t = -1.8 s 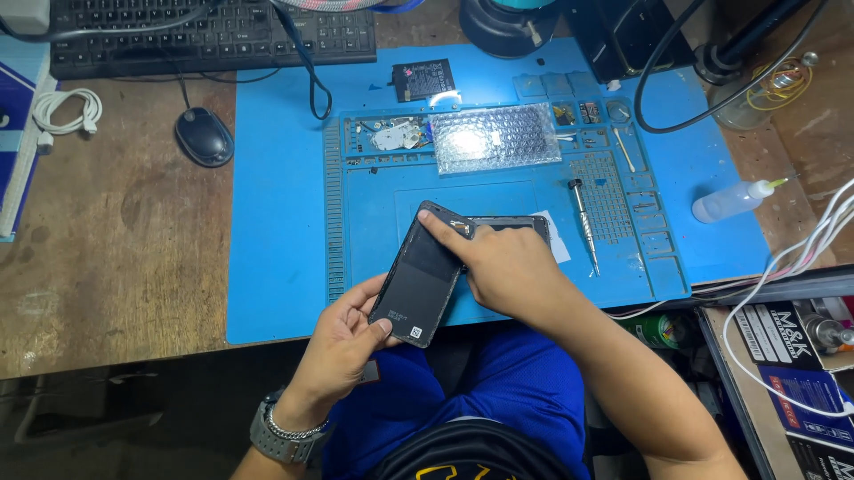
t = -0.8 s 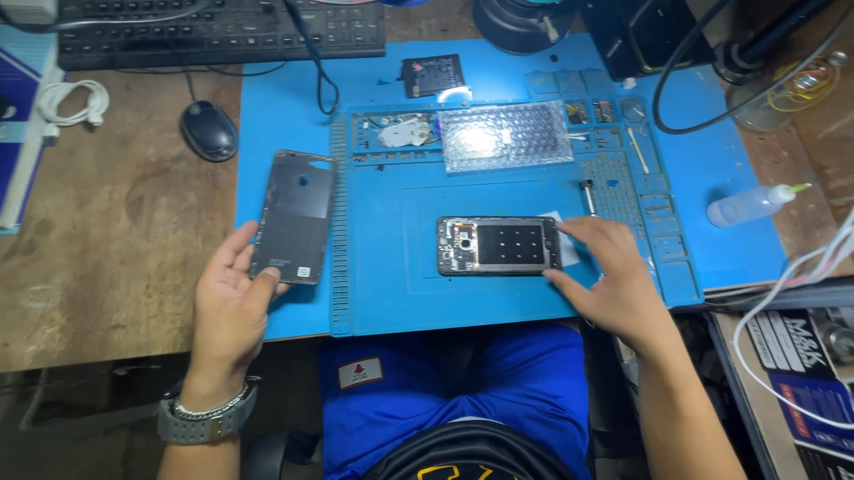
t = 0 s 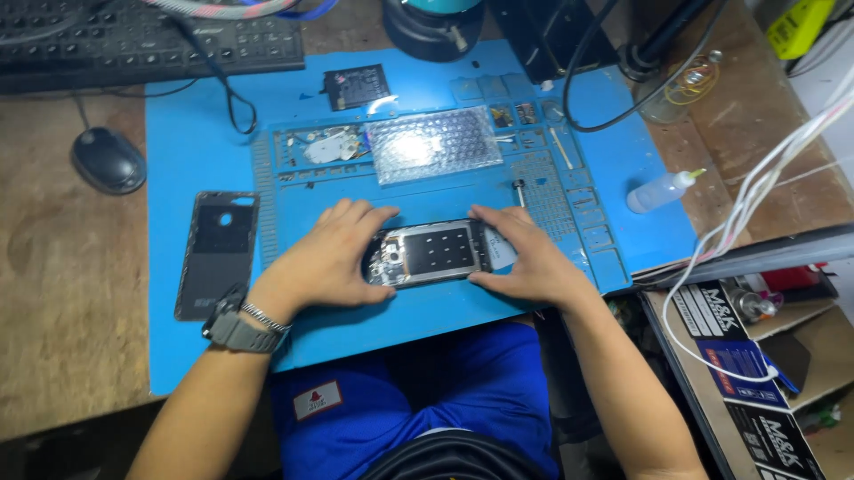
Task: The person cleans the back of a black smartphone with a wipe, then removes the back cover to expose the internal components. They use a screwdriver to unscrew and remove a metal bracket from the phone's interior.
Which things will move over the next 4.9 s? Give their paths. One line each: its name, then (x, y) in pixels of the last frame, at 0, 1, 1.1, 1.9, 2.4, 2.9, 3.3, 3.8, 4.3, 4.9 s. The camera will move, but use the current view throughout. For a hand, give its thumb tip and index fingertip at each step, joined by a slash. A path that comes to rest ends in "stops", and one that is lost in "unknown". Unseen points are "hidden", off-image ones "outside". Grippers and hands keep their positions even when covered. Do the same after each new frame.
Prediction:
opened black smartphone: (428, 255) (405, 256) (406, 256) (428, 246) (431, 244) (437, 245) (430, 242) stops
white paper slip with handwriting: (500, 248) (494, 248) (499, 254) (568, 205) stops
precision screwdriver: (520, 197) (520, 197) (520, 197) (520, 197) (520, 197) (520, 197) (528, 204) (440, 174) (417, 182) (387, 196)
left hand: (387, 300)/(394, 214) (367, 309)/(373, 215) (368, 308)/(374, 215) (382, 295)/(387, 211) (378, 289)/(387, 209) (378, 291)/(387, 210) (382, 293)/(386, 209) (388, 293)/(378, 226) stops
right hand: (474, 281)/(474, 208) (492, 270)/(492, 224) (496, 251)/(500, 224) (465, 277)/(452, 216) (465, 270)/(460, 209) (468, 265)/(461, 211) (538, 220)/(548, 199) (446, 192)/(472, 127) (430, 192)/(451, 134) (394, 209)/(393, 182)

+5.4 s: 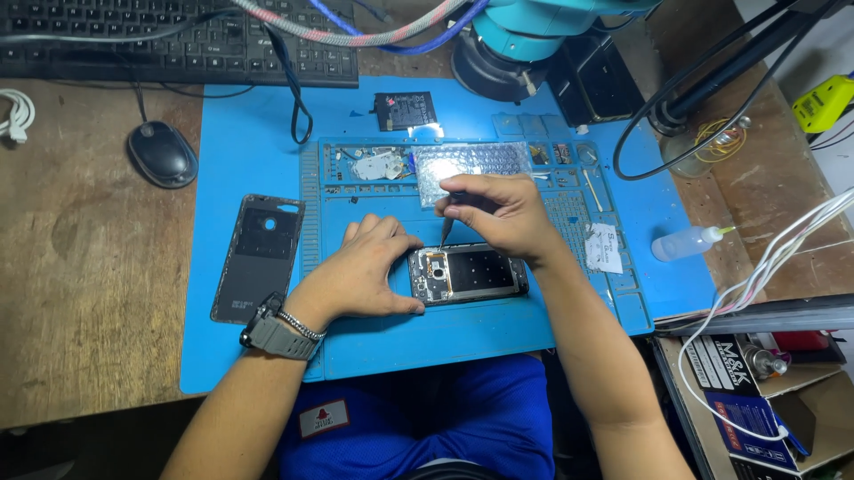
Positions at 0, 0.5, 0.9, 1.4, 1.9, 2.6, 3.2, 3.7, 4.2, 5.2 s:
precision screwdriver: (452, 213) (462, 218) (465, 216) (464, 219) (469, 217) (468, 206) (443, 211) (430, 217) (430, 216) (439, 216)
left hand: (424, 313)/(418, 246) (411, 309)/(410, 245) (415, 307)/(412, 246) (423, 300)/(417, 247) (414, 258)/(421, 239) (425, 258)/(426, 248) (385, 244)/(390, 239) (377, 243)/(383, 235) (380, 245)/(386, 238) (382, 246)/(390, 238)
right hand: (443, 213)/(441, 188) (452, 216)/(455, 191) (467, 213)/(465, 188) (464, 219)/(466, 191) (467, 216)/(469, 184) (473, 206)/(491, 152) (445, 210)/(455, 164) (421, 219)/(422, 190) (420, 228)/(427, 187) (440, 217)/(438, 187)

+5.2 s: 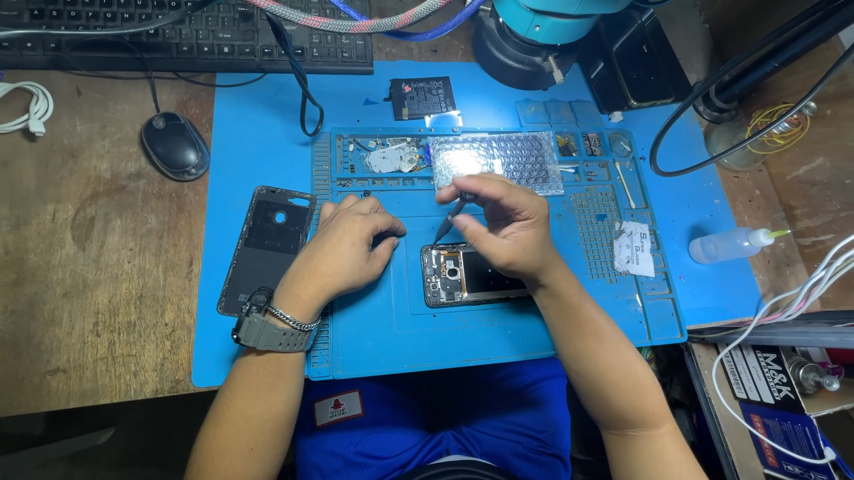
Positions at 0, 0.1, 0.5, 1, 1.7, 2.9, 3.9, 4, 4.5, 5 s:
precision screwdriver: (452, 215) (453, 217) (459, 221) (461, 205) (458, 218) (453, 245) (452, 237) (453, 233) (455, 235) (473, 208)
left hand: (394, 243)/(402, 234) (398, 243)/(405, 235) (418, 249)/(428, 241) (429, 259)/(432, 246) (389, 241)/(398, 235) (434, 277)/(434, 258) (430, 281)/(432, 264) (432, 280)/(433, 264) (432, 279)/(433, 264) (417, 257)/(419, 254)
right hand: (453, 215)/(452, 183) (453, 215)/(454, 186) (456, 216)/(459, 182) (464, 203)/(473, 151) (454, 219)/(458, 174) (445, 237)/(446, 211) (458, 227)/(459, 198) (461, 230)/(463, 197) (458, 232)/(467, 206) (467, 212)/(487, 157)

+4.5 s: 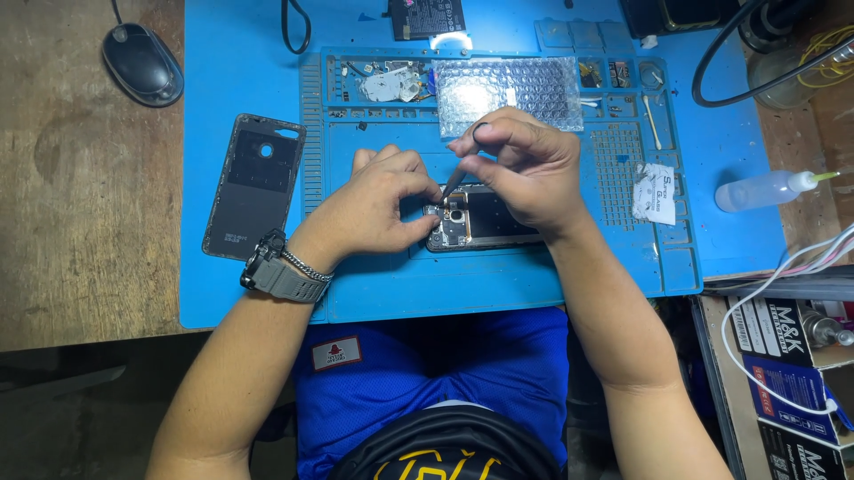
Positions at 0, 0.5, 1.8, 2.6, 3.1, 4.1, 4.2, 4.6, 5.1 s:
precision screwdriver: (460, 169) (482, 138) (452, 185) (454, 188) (467, 158) (458, 192) (460, 189) stops
left hand: (434, 221)/(436, 205) (418, 196)/(420, 193) (424, 231)/(428, 219) (427, 231)/(430, 219) (427, 220)/(426, 218) (428, 215)/(433, 204) (432, 226)/(438, 211) stops
right hand: (465, 167)/(476, 134) (475, 143)/(501, 75) (442, 190)/(443, 148) (454, 190)/(458, 151) (466, 163)/(476, 104) (444, 199)/(447, 168) (448, 193)/(451, 154) (457, 185)/(459, 151) (452, 178)/(452, 140)

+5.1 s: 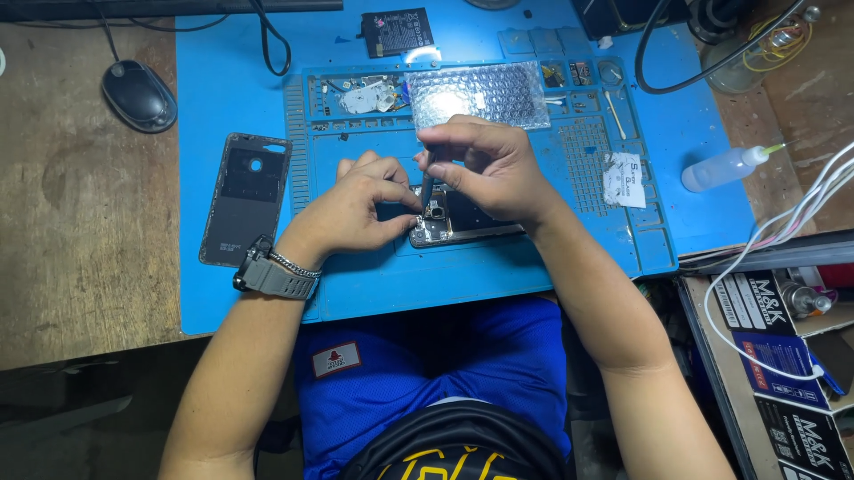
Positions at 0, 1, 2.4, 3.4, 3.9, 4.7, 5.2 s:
precision screwdriver: (430, 177) (445, 165) (659, 267) (625, 165) (472, 138) (464, 139) (475, 138)
left hand: (416, 224)/(419, 213) (421, 226)/(420, 217) (359, 329)/(357, 328) (383, 189)/(388, 165) (412, 239)/(402, 185) (426, 222)/(427, 200) (420, 231)/(405, 227)
right hand: (425, 173)/(420, 138) (446, 158)/(454, 108) (670, 276)/(637, 248) (600, 182)/(664, 118) (452, 167)/(487, 81) (444, 165)/(477, 84) (456, 165)/(489, 86)

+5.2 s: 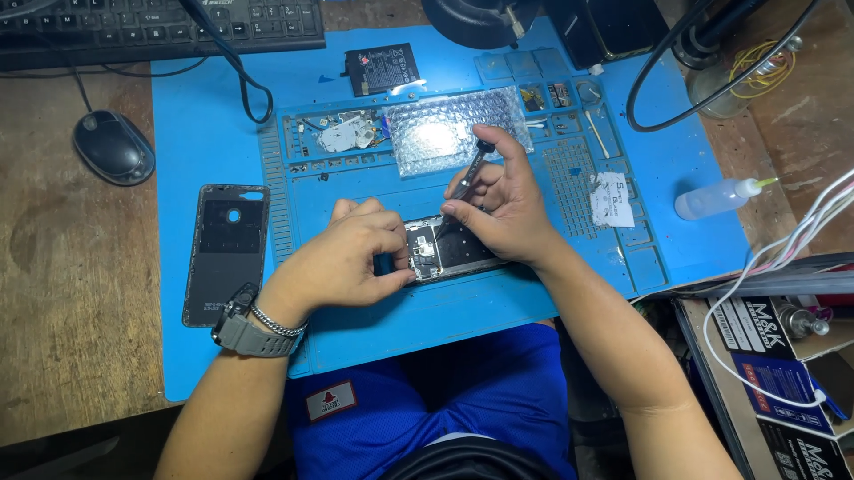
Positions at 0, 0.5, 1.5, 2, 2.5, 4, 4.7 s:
precision screwdriver: (467, 180) (452, 204) (454, 222) (456, 221) (454, 217) (476, 172) (438, 205)
left hand: (414, 278)/(399, 274) (412, 280)/(395, 277) (412, 279)/(397, 274) (413, 279)/(397, 273) (413, 279)/(400, 273) (372, 237)/(371, 234) (400, 287)/(390, 225)
right hand: (448, 207)/(479, 128) (441, 225)/(451, 159) (456, 215)/(454, 186) (455, 217)/(454, 189) (453, 219)/(452, 184) (482, 170)/(510, 111) (439, 207)/(452, 148)

